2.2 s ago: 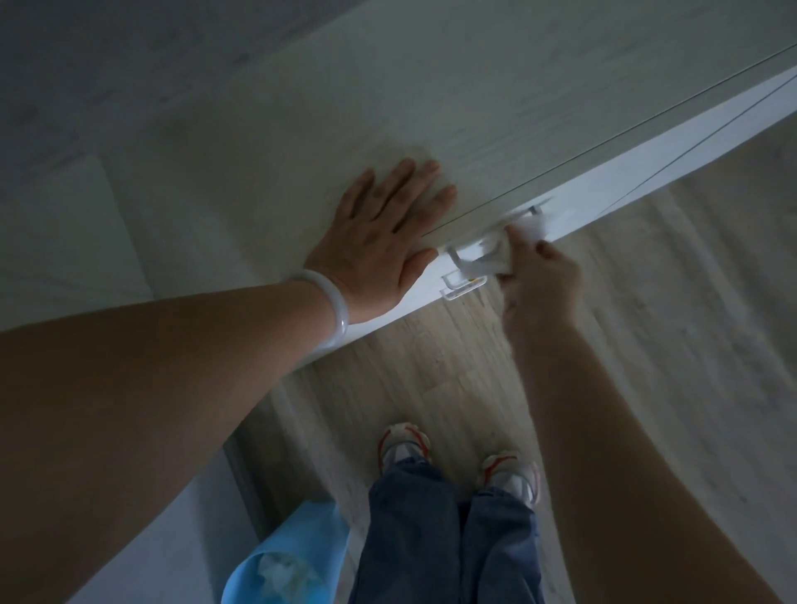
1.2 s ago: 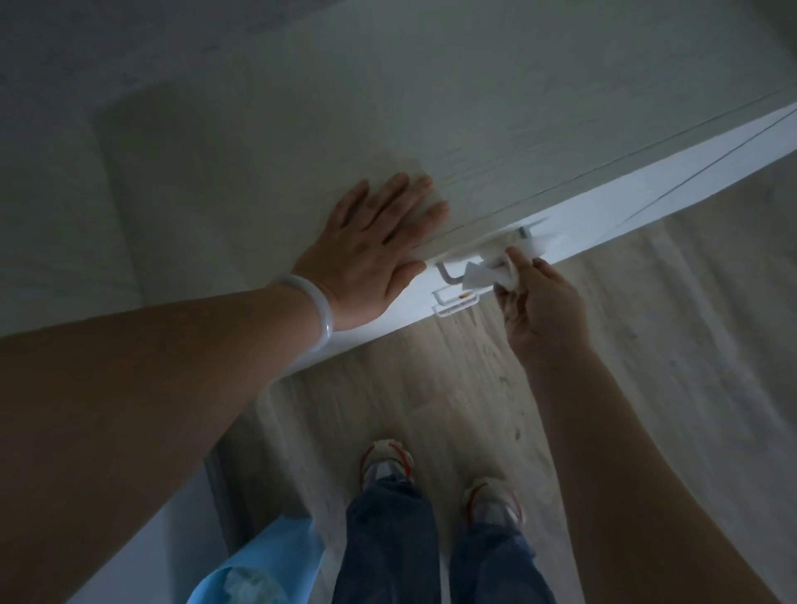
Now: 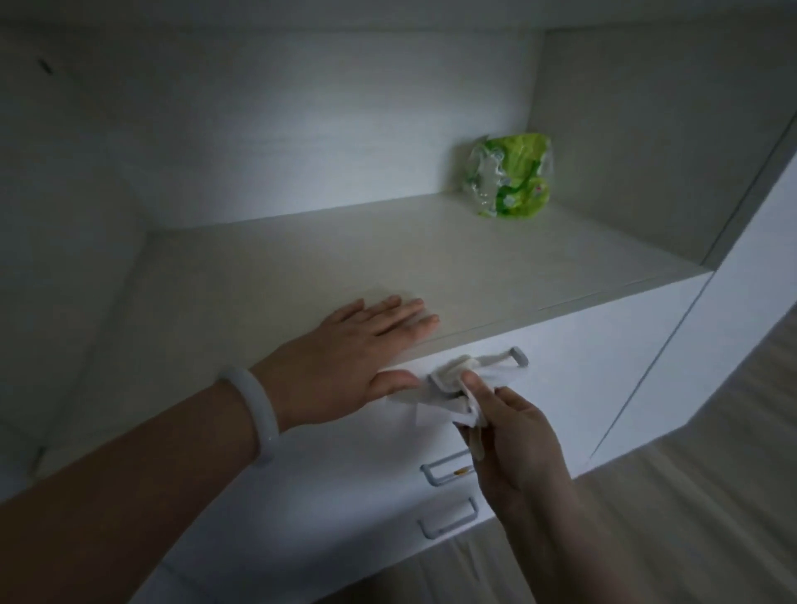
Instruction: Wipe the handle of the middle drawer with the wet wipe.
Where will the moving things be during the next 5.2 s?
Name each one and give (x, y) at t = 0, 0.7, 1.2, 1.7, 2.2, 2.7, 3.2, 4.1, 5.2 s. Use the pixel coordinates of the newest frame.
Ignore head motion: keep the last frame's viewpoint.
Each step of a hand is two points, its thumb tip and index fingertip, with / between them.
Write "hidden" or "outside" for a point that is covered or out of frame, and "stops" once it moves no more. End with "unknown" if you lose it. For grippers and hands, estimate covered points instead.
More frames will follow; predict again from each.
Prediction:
white wet wipe: (453, 389) (450, 396) (469, 455) (456, 462) (458, 464) (459, 464) (452, 464) (456, 467) (442, 469)
left hand: (417, 372)/(437, 308) (391, 422)/(386, 341) (404, 482)/(403, 431) (406, 442)/(392, 357) (404, 437)/(390, 356) (398, 423)/(390, 354) (394, 410)/(390, 351) (389, 410)/(388, 350) (386, 419)/(388, 353)
right hand: (463, 378)/(442, 392) (469, 389)/(455, 391) (474, 466)/(469, 452) (435, 495)/(429, 471) (416, 504)/(427, 464) (455, 479)/(450, 463) (427, 495)/(439, 468) (429, 527)/(457, 459) (405, 531)/(433, 463)

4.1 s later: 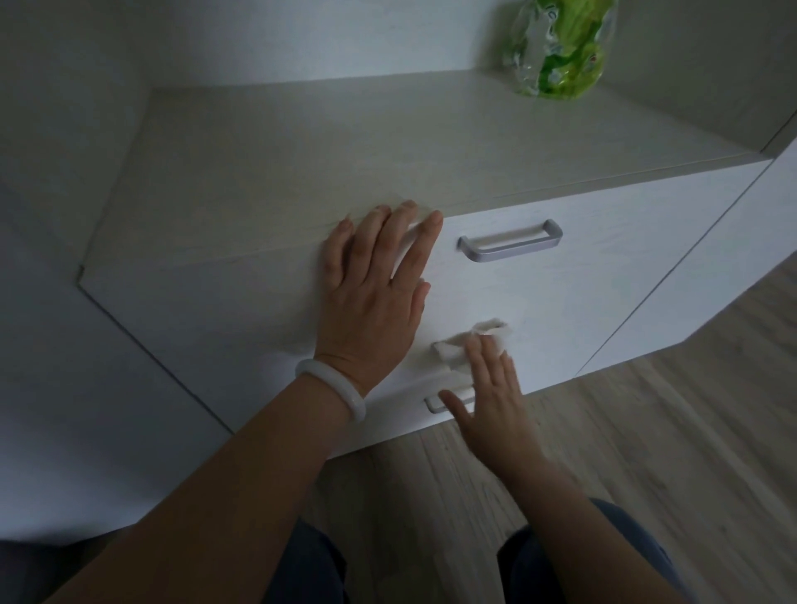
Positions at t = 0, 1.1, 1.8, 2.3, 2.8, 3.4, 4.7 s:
white wet wipe: (471, 342) (457, 343) (458, 342) (495, 339) (486, 337) (466, 342) (472, 344)
right hand: (442, 390)/(473, 336) (419, 393)/(449, 338) (420, 375)/(440, 336) (484, 362)/(492, 332) (466, 369)/(484, 332) (486, 410)/(448, 349) (451, 385)/(463, 346)

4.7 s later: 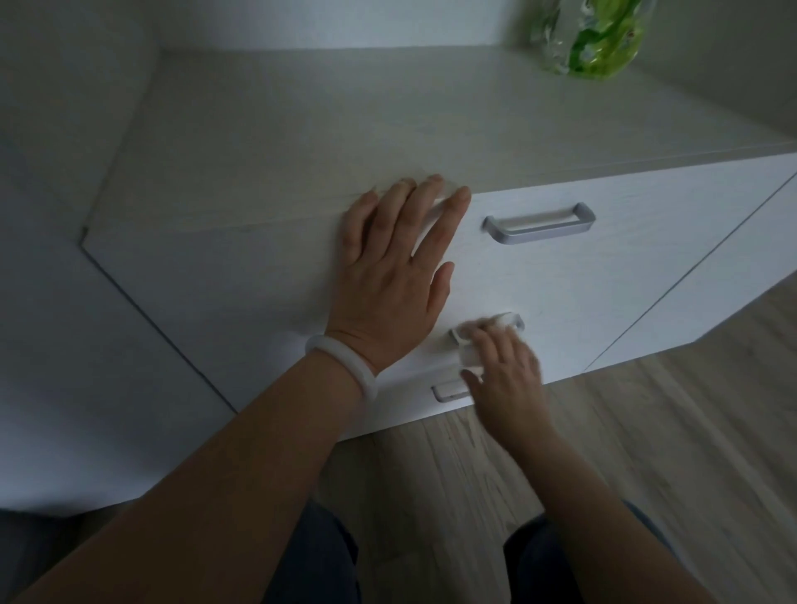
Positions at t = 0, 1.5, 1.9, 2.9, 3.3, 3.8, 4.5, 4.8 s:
white wet wipe: (487, 333) (501, 339) (495, 331) (523, 320) (490, 327) (470, 344) (462, 347) (452, 350)
left hand: (441, 253)/(449, 183) (439, 255)/(451, 184) (438, 255)/(450, 183) (423, 254)/(450, 183) (418, 257)/(448, 182) (418, 257)/(449, 182) (419, 255)/(449, 183) (429, 261)/(449, 184)
right hand: (463, 373)/(477, 334) (502, 325)/(495, 329) (482, 341)/(471, 340) (542, 315)/(524, 321) (493, 334)/(486, 330) (473, 337)/(472, 328) (471, 350)/(467, 337) (463, 350)/(460, 350)

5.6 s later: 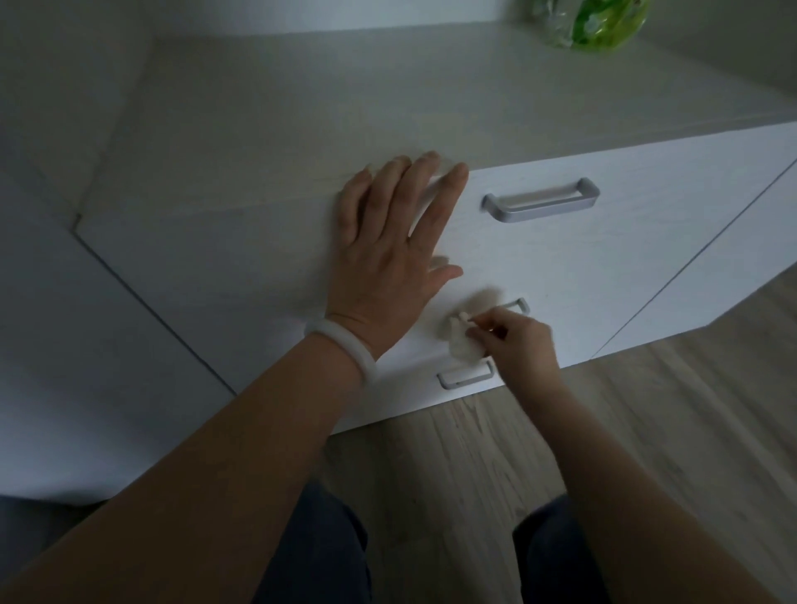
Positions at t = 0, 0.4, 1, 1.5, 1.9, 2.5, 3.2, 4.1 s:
white wet wipe: (464, 340) (464, 338) (478, 332) (481, 320) (507, 326) (509, 326) (467, 383) (439, 403)
left hand: (451, 261)/(447, 165) (460, 256)/(447, 163) (461, 249)/(445, 161) (453, 254)/(447, 160) (435, 340)/(441, 267) (433, 338)/(441, 270) (441, 337)/(440, 274) (439, 335)/(441, 275)
right hand: (472, 330)/(473, 326) (482, 342)/(474, 335) (486, 329)/(480, 317) (476, 338)/(474, 338) (521, 315)/(512, 310) (519, 339)/(523, 321) (475, 380)/(473, 372) (455, 382)/(455, 376)

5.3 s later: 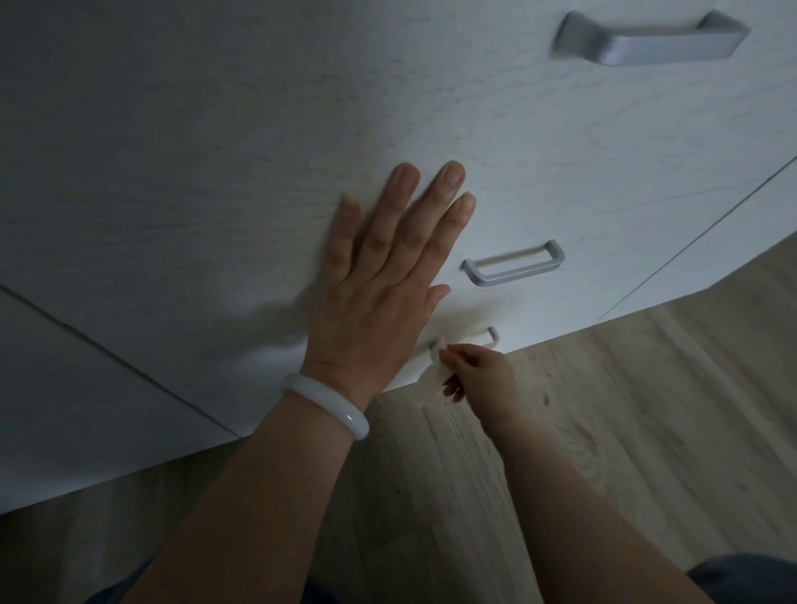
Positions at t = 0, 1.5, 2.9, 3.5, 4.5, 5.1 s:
white wet wipe: (435, 372) (448, 374) (426, 380) (414, 377) (479, 349) (457, 355)
left hand: (445, 276)/(464, 188) (439, 270)/(464, 189) (441, 273)/(465, 187) (433, 263)/(463, 187) (433, 260)/(462, 184) (436, 268)/(464, 183)
right hand: (448, 355)/(443, 352) (454, 346)/(452, 347) (430, 358)/(435, 354) (423, 351)/(427, 353) (492, 338)/(490, 335) (468, 368)/(466, 366)

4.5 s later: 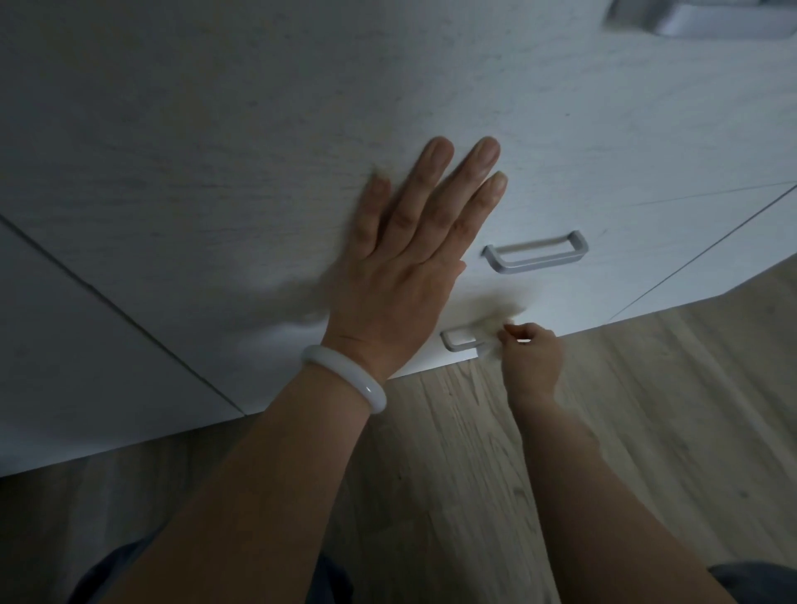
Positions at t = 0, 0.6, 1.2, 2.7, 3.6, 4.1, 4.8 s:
white wet wipe: (489, 340) (468, 345) (452, 345) (435, 355) (449, 348) (483, 339) (455, 345)
left hand: (455, 243)/(494, 163) (458, 251)/(496, 162) (453, 247)/(494, 163) (452, 269)/(491, 165) (450, 261)/(492, 162) stops
right hand: (504, 330)/(502, 327) (478, 359)/(476, 356) (465, 340)/(463, 337) (443, 341)/(443, 348) (466, 351)/(454, 342) (499, 356)/(487, 330) (470, 365)/(462, 340)

